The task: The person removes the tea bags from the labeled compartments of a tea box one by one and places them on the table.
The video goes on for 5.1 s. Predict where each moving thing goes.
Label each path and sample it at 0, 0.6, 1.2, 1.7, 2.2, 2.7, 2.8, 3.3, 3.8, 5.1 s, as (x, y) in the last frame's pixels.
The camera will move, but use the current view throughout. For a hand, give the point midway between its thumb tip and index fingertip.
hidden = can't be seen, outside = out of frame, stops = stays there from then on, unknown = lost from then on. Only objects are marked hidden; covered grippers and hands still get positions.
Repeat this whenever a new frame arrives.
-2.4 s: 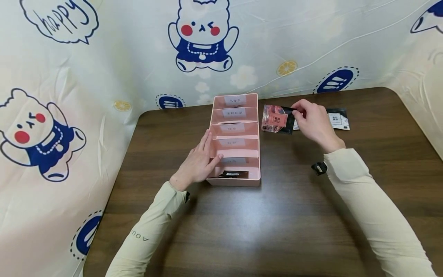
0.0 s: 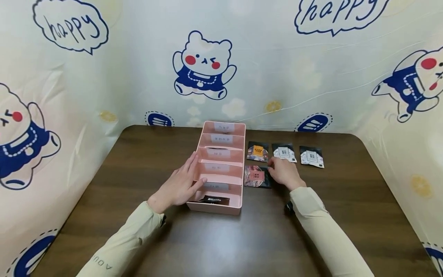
red and black tea bag: (215, 200) (215, 200) (215, 200) (213, 200) (215, 196) (220, 191) (220, 191) (223, 186) (239, 171) (285, 166)
right hand: (262, 167) (247, 164) (218, 207) (217, 206) (220, 196) (222, 191) (223, 190) (226, 182) (242, 165) (288, 156)

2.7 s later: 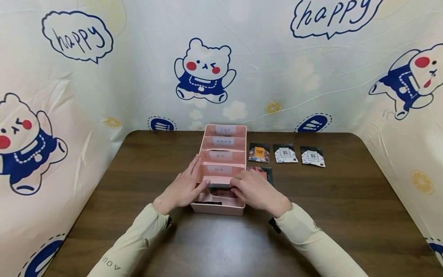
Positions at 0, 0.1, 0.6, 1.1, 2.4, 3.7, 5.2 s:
red and black tea bag: (223, 192) (223, 192) (226, 187) (241, 171) (286, 166) (292, 178) (290, 178)
right hand: (225, 191) (226, 190) (229, 182) (244, 165) (288, 156) (292, 168) (293, 167)

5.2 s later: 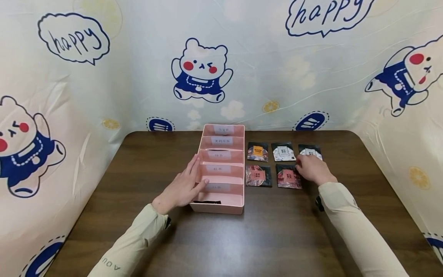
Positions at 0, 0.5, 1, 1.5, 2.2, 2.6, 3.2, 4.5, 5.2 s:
pale yellow and black tea bag: (207, 202) (207, 202) (207, 202) (207, 202) (205, 202) (207, 200) (215, 194) (262, 170) (296, 171)
right hand: (291, 166) (266, 163) (220, 196) (205, 208) (205, 207) (205, 206) (215, 190) (264, 159) (297, 159)

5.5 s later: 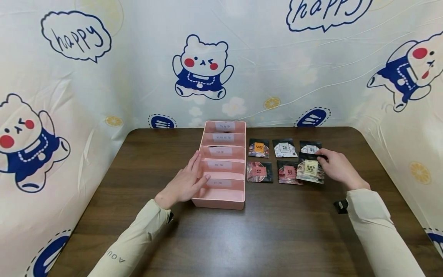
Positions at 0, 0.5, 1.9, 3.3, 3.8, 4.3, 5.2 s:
pale yellow and black tea bag: (311, 168) (319, 173) stops
right hand: (311, 156) (318, 161) (318, 164) (219, 148) (215, 150) (215, 150) (221, 141)

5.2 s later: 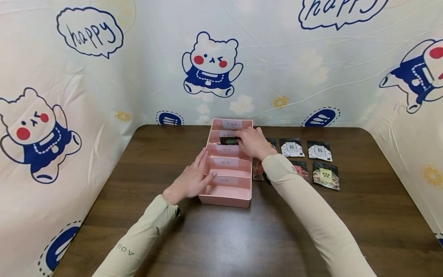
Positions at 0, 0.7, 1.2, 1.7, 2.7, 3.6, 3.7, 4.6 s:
green and black tea bag: (230, 141) (237, 134) (246, 127) (261, 135) (273, 175) (267, 197) stops
right hand: (229, 139) (236, 129) (246, 122) (262, 129) (273, 168) (266, 187) stops

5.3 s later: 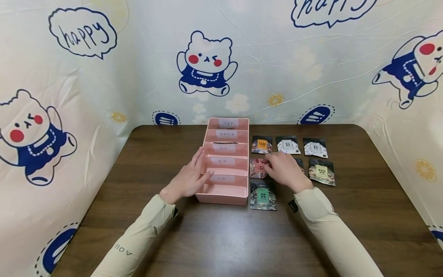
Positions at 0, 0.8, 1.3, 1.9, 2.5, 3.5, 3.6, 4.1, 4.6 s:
cream and black tea bag: (225, 142) (225, 142) (225, 142) (225, 142) (227, 140) (238, 132) (241, 132) (254, 139) (269, 151)
right hand: (257, 165) (227, 144) (227, 147) (227, 145) (228, 139) (241, 129) (244, 129) (255, 130) (269, 139)

